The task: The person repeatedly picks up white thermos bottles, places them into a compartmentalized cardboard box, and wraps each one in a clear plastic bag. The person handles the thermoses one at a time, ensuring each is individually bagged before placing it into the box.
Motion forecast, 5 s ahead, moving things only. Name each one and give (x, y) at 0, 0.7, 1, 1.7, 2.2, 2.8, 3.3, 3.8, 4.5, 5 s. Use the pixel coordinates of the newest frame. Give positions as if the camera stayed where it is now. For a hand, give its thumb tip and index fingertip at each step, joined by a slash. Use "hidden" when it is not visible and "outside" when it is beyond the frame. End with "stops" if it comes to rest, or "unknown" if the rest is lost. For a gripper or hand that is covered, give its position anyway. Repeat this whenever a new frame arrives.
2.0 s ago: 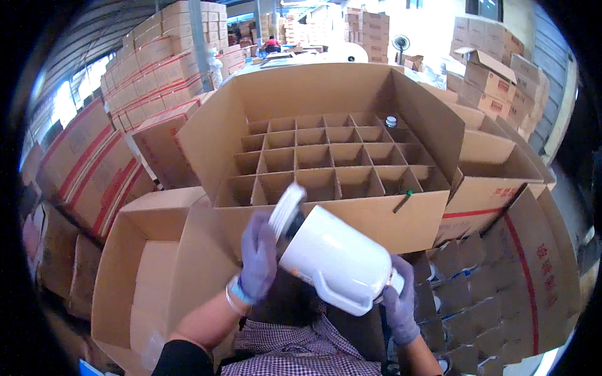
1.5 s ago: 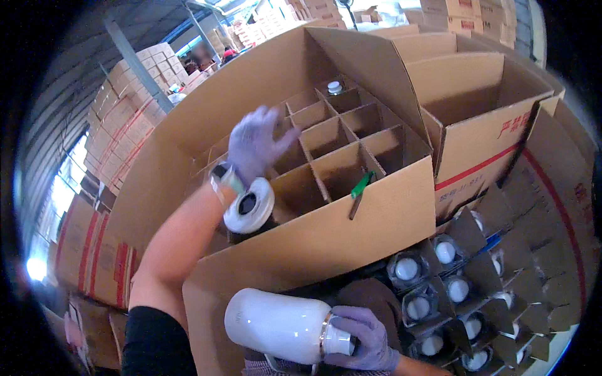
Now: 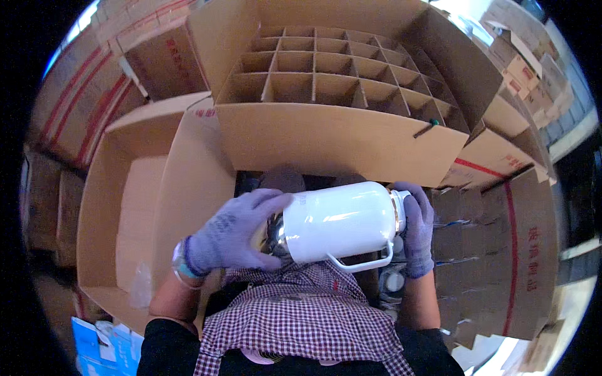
white thermos jug with handle: (337, 223) (309, 229) (368, 312) (336, 325) (317, 317) (250, 224) (242, 197) (252, 178) (329, 243) (329, 243)
round white thermos base with black plug: hidden hidden hidden hidden hidden hidden (328, 106) (354, 149) (335, 161) (300, 162)
left hand: (278, 264)/(288, 195) (266, 229)/(273, 204) unknown
right hand: (406, 199)/(398, 188) (373, 235)/(381, 205) (317, 307)/(359, 222) (303, 345)/(329, 287) (304, 351)/(314, 287) (287, 135)/(279, 109) (328, 122)/(331, 109) (359, 169)/(365, 122) (365, 169)/(363, 132) (313, 175)/(322, 143)

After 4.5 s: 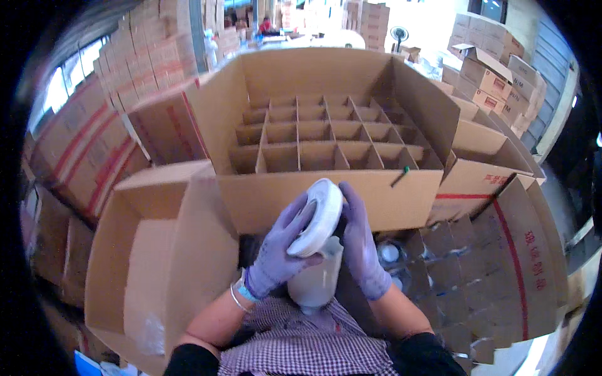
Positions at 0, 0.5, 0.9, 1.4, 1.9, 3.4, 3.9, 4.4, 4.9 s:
white thermos jug with handle: (315, 277) (315, 277) (315, 277) (315, 277) (320, 289) (307, 277) (305, 269) (313, 283) (307, 276)
round white thermos base with black plug: (316, 218) (288, 222) (292, 226) (302, 216) (317, 218) (306, 238) (303, 234) (302, 245) (305, 239)
left hand: (325, 264)/(312, 205) (298, 240)/(276, 197) (286, 232)/(289, 200) (327, 259)/(311, 205) (344, 263)/(339, 207) (296, 252)/(303, 246) (291, 235)/(299, 232) (323, 273)/(320, 254) (283, 236)/(281, 225)
right hand: (339, 221)/(337, 191) (300, 232)/(306, 204) (299, 233)/(310, 196) (300, 225)/(304, 196) (316, 224)/(315, 194) (322, 250)/(314, 243) (317, 238)/(313, 232) (321, 233)/(305, 240) (317, 245)/(310, 229)

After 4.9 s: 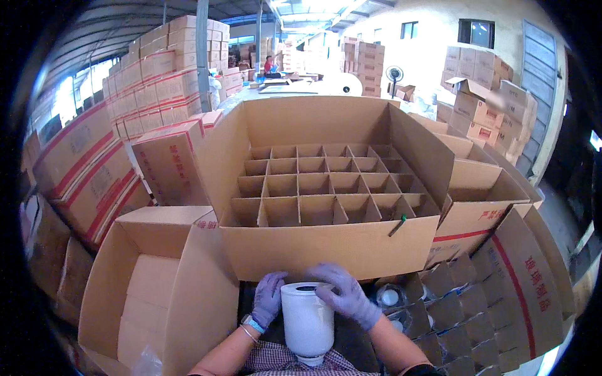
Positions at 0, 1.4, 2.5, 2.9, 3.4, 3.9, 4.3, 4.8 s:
white thermos jug with handle: (308, 324) (330, 339) (311, 337) (305, 346) (311, 349) (324, 312) (312, 319) (312, 319)
round white thermos base with black plug: (307, 289) hidden (322, 322) (315, 334) (328, 337) hidden hidden hidden
green-handled pronged tool: (399, 224) (399, 224) (398, 188) (354, 352) (339, 341) (417, 172) (417, 185) (417, 202)
clear plastic bag: (148, 363) (148, 363) (148, 363) (148, 363) (148, 363) (148, 363) (148, 363) (133, 277)
left hand: (284, 285)/(283, 274) (323, 346)/(317, 314) (281, 343)/(288, 319) (274, 337)/(293, 323) (289, 350)/(301, 325) (333, 333)/(318, 305) (153, 313)/(135, 299) (179, 286)/(178, 279)
right hand: (318, 296)/(311, 281) (323, 312)/(316, 299) (390, 195)/(395, 191) (348, 346)/(340, 341) (343, 343)/(341, 332) (415, 186)/(416, 172) (425, 198)/(431, 191) (348, 240)/(334, 224)

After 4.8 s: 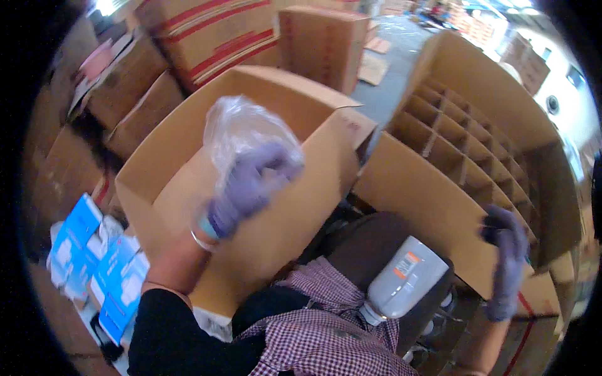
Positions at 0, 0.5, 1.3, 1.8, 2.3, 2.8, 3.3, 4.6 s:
white thermos jug with handle: (406, 280) (406, 280) (406, 280) (409, 283) (432, 266) outside outside hidden
green-handled pronged tool: (535, 241) (525, 255) stops
clear plastic bag: (246, 139) (430, 182) (436, 251) (440, 270) (481, 304) (456, 360) outside hidden
left hand: (293, 173)/(293, 164) (397, 214)/(402, 198) (379, 245)/(388, 237) (365, 279)/(377, 246) (415, 247)/(422, 242) outside (431, 353)/(422, 352) (304, 193)/(303, 171)
right hand: (495, 235)/(492, 211) (462, 245)/(471, 239) (408, 306)/(414, 298) (382, 328)/(399, 317) (387, 322)/(430, 305) outside outside (450, 342)/(455, 340)

